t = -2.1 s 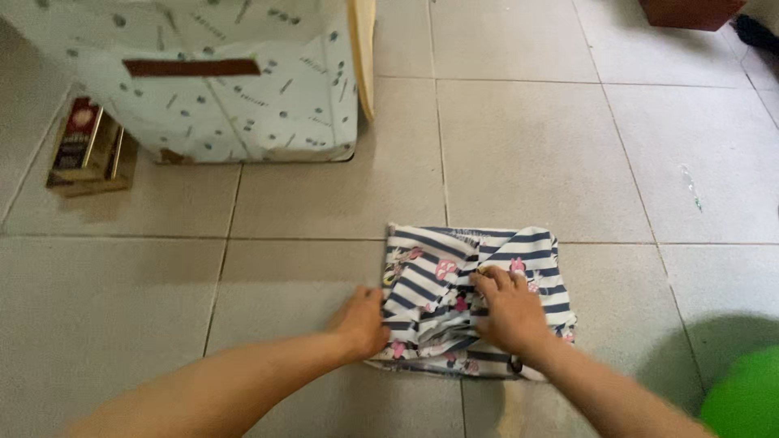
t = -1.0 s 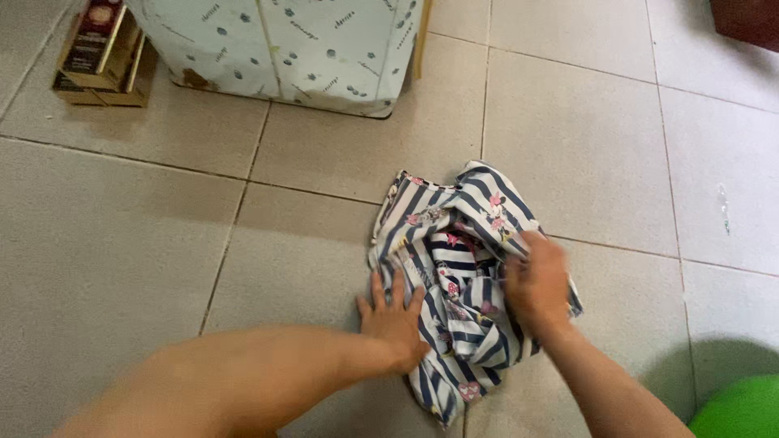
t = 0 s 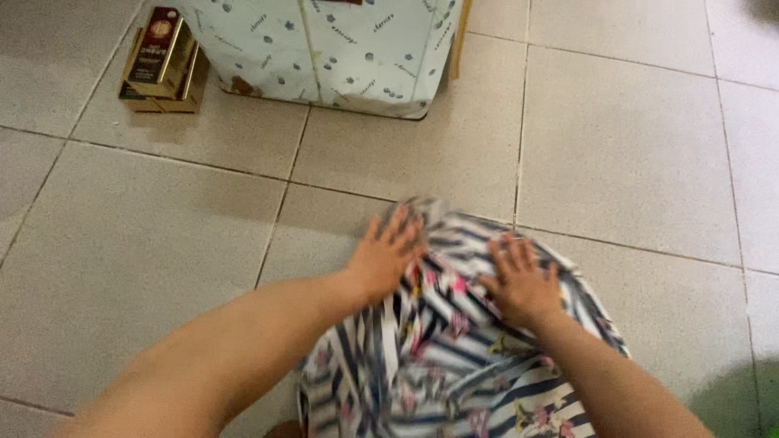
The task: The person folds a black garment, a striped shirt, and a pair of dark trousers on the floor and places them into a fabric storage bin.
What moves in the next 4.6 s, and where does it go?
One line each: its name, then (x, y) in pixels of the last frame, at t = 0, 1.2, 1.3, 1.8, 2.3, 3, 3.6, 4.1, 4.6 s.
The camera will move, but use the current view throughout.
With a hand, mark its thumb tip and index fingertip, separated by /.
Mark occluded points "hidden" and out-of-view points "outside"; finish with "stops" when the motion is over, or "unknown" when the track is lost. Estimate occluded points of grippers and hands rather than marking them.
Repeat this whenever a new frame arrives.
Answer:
navy and white striped Minnie Mouse shirt: (453, 338) (449, 289) (450, 286) (458, 317) (447, 306) (464, 281) (478, 251) (472, 259) (485, 252)
left hand: (407, 277)/(429, 242) (315, 248)/(296, 215) (378, 300)/(385, 250) (440, 374)/(426, 321) (427, 239)/(419, 201) (439, 213)/(439, 180) (576, 250)/(554, 205) (572, 240)/(545, 190) (588, 333)/(582, 302)
right hand: (479, 281)/(492, 241) (413, 261)/(425, 215) (411, 291)/(422, 243) (466, 314)/(481, 281) (477, 139)/(484, 113) (564, 238)/(570, 221) (651, 199)/(646, 190) (632, 244)/(632, 241) (623, 326)/(628, 323)

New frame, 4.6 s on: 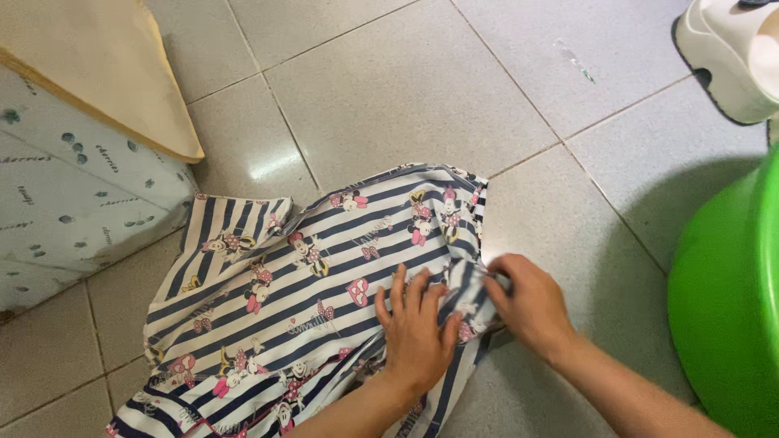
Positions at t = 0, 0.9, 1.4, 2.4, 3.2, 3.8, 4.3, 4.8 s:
navy and white striped Minnie Mouse shirt: (323, 310) (371, 308) (371, 297) (372, 306) (381, 325) (416, 325) (402, 335) (413, 343)
left hand: (456, 316)/(437, 289) (503, 415)/(506, 414) (408, 238)/(387, 197) (529, 437)/(527, 357) (499, 436)/(498, 362) outside/(399, 388) outside outside
right hand: (484, 284)/(489, 276) (533, 201)/(536, 174) (447, 212)/(457, 170) (593, 356)/(598, 344) (600, 302)/(611, 258) (413, 369)/(394, 329) outside outside

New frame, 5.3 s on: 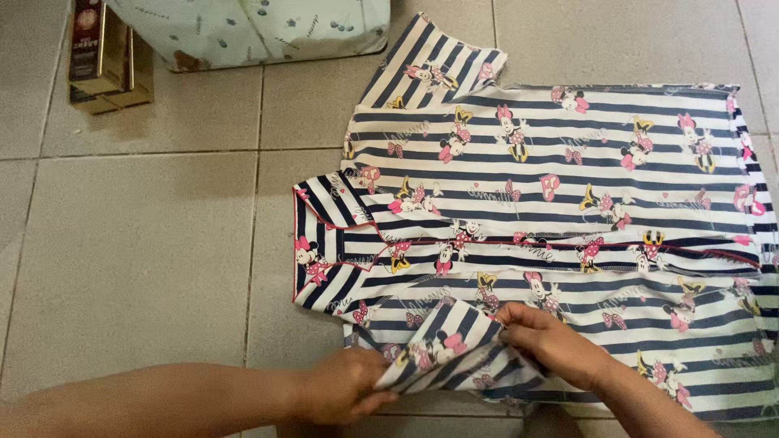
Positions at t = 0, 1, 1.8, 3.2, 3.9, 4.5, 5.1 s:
navy and white striped Minnie Mouse shirt: (536, 243) (535, 244) (506, 206) (506, 205) (501, 203) (498, 199) (489, 212)
left hand: (387, 405)/(381, 392) (377, 320)/(379, 307) (380, 87)/(368, 70) (372, 108)/(376, 92) (369, 130)/(378, 106) (329, 216)/(273, 186) (320, 259)/(303, 250)
right hand: (502, 336)/(496, 337) (489, 359)/(480, 346) (403, 124)/(396, 107) (494, 156)/(490, 166) (430, 140)/(433, 135) (396, 232)/(392, 222) (396, 320)/(378, 301)

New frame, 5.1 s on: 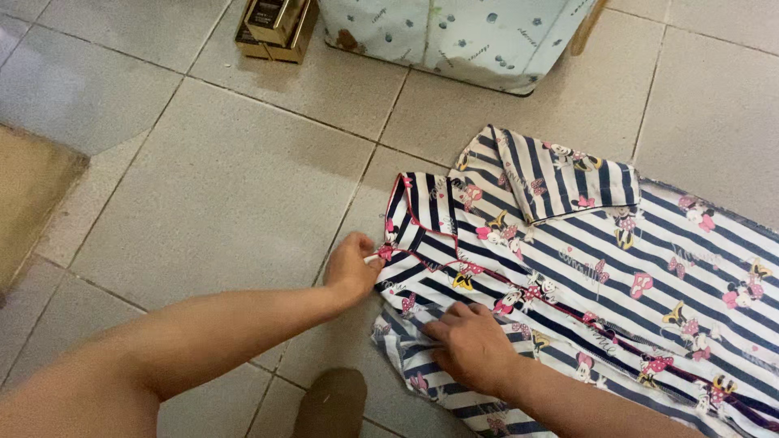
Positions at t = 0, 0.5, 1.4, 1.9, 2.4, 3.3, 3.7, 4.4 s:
navy and white striped Minnie Mouse shirt: (572, 298) (576, 300) (592, 309) (610, 323) (618, 326) (626, 332) (622, 331) (614, 327)
left hand: (384, 264)/(373, 248) (389, 361)/(384, 353) (401, 256)/(385, 243) (393, 256)/(391, 242) (410, 247)/(408, 214) (452, 277)/(446, 251) (428, 277)/(409, 251) (420, 293)/(411, 281)
right hand: (435, 357)/(425, 329) (449, 340)/(447, 334) (449, 288)/(451, 258) (447, 287)/(453, 250) (451, 272)/(459, 247) (484, 231)/(504, 218) (468, 237)/(480, 221) (443, 222)/(452, 218)

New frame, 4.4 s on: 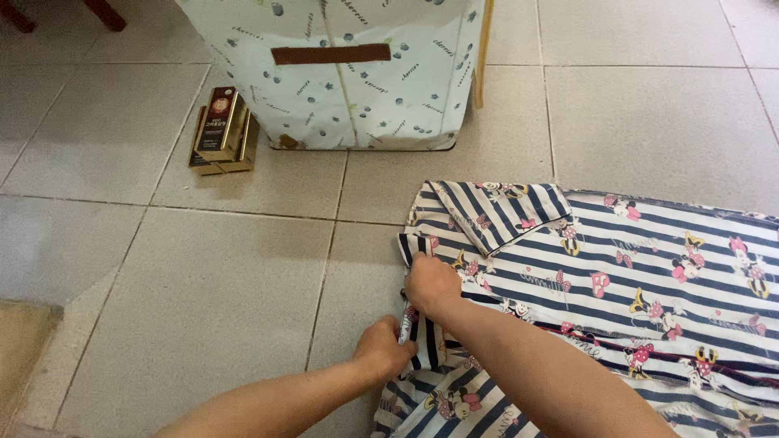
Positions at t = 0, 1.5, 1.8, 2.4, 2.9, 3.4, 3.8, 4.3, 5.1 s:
navy and white striped Minnie Mouse shirt: (584, 326) (673, 354) (665, 353) (676, 353) (674, 359) (632, 344) (620, 328) (647, 314) (618, 323)
left hand: (410, 348)/(399, 339) (650, 413)/(590, 341) (672, 419)/(613, 342) outside/(652, 391) outside/(619, 412) (661, 395)/(668, 357) (726, 380)/(725, 356) outside/(763, 357) (564, 300)/(572, 309)
right hand: (411, 275)/(419, 269) (642, 305)/(641, 310) (654, 307)/(651, 308) (679, 323)/(700, 313) (643, 374)/(641, 356) outside outside outside (577, 389)/(572, 345)

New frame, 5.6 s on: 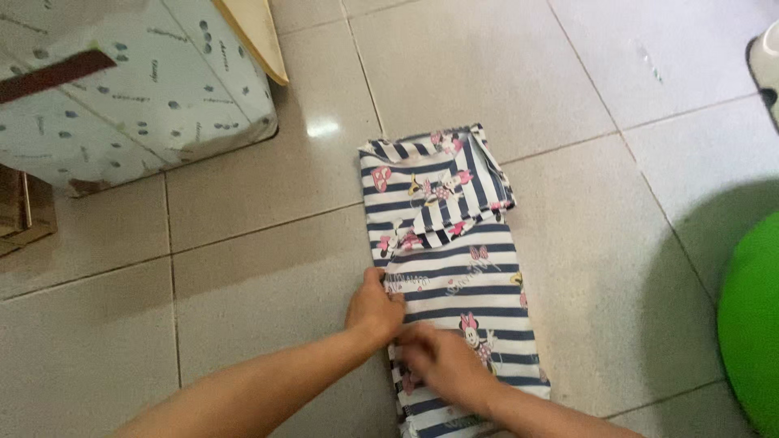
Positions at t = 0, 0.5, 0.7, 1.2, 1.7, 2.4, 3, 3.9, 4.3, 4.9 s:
navy and white striped Minnie Mouse shirt: (450, 280) (456, 276) (451, 272) (448, 263) (447, 280) (447, 280) (438, 247) (442, 231) (440, 228) (441, 246)
left hand: (401, 289)/(387, 278) (477, 245)/(463, 216) (472, 228)/(447, 194) (365, 182)/(354, 164) (404, 247)/(407, 214) (413, 431)/(432, 382) (408, 319)/(407, 332) (388, 251)/(387, 270) (418, 267)/(416, 238) (432, 310)/(428, 269)
right hand: (408, 354)/(403, 341) (502, 205)/(516, 202) (466, 167)/(470, 169) (388, 166)/(383, 140) (425, 231)/(415, 200) outside/(432, 375) (498, 313)/(466, 283) (481, 231)/(488, 224) (454, 294)/(450, 260) (476, 312)/(450, 291)

